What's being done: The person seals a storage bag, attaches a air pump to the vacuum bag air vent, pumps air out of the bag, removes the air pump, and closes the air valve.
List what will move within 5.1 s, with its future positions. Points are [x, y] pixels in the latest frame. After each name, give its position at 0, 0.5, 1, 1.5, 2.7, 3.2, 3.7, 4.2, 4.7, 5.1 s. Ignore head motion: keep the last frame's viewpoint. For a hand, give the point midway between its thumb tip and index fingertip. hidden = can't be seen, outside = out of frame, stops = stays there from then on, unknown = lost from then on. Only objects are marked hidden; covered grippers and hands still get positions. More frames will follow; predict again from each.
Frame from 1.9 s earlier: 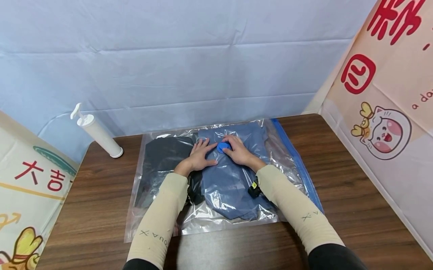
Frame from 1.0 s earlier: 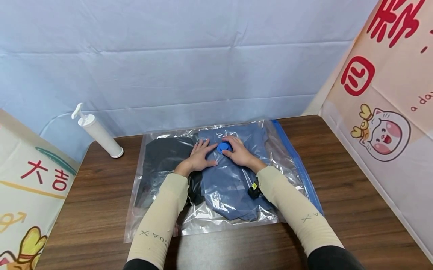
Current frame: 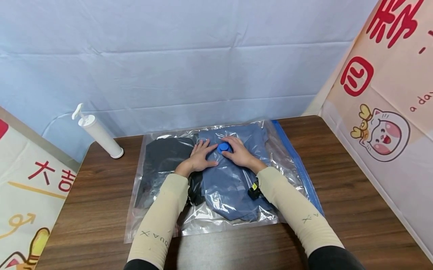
round blue valve cap: [223, 147] [224, 147] [223, 147] [223, 147] [223, 147] [224, 146] [224, 143] [241, 138] [278, 133] [300, 137]
right hand: [227, 146] [227, 144] [228, 146] [228, 147] [227, 147] [227, 146] [227, 143] [244, 139] [280, 135] [303, 137]

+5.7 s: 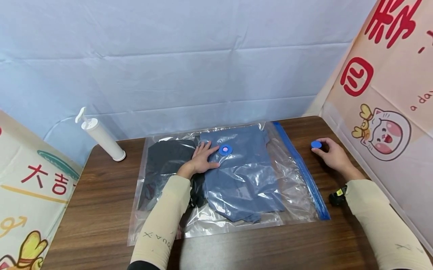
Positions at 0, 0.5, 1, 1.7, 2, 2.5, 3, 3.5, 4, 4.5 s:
right hand: [319, 144] [319, 148] [320, 148] [320, 148] [318, 143] [285, 140] [249, 151] [245, 157] stops

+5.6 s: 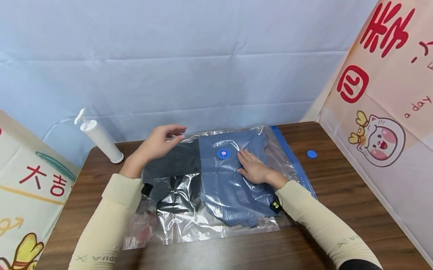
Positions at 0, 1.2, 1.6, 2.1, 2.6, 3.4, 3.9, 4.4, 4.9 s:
white hand air pump: [102, 141] [102, 141] [102, 141] [102, 141] [102, 141] [107, 145] [111, 136] [129, 129] [160, 125]
left hand: [191, 133] [88, 143] [91, 135] [104, 132] [110, 130] [113, 132] [120, 125] [142, 119] [173, 116]

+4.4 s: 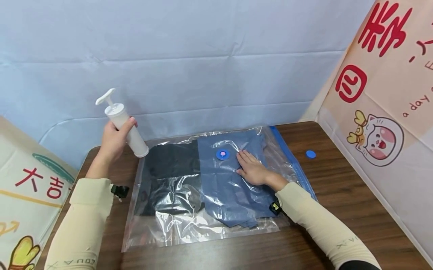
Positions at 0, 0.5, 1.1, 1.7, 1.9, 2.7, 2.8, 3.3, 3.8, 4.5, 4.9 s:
white hand air pump: [127, 130] [158, 126] [190, 124] [217, 128] [224, 131] stops
left hand: [140, 120] [171, 117] [203, 115] [230, 116] [237, 119] [240, 125] [240, 126] [236, 134] [236, 135] [236, 136] [232, 136]

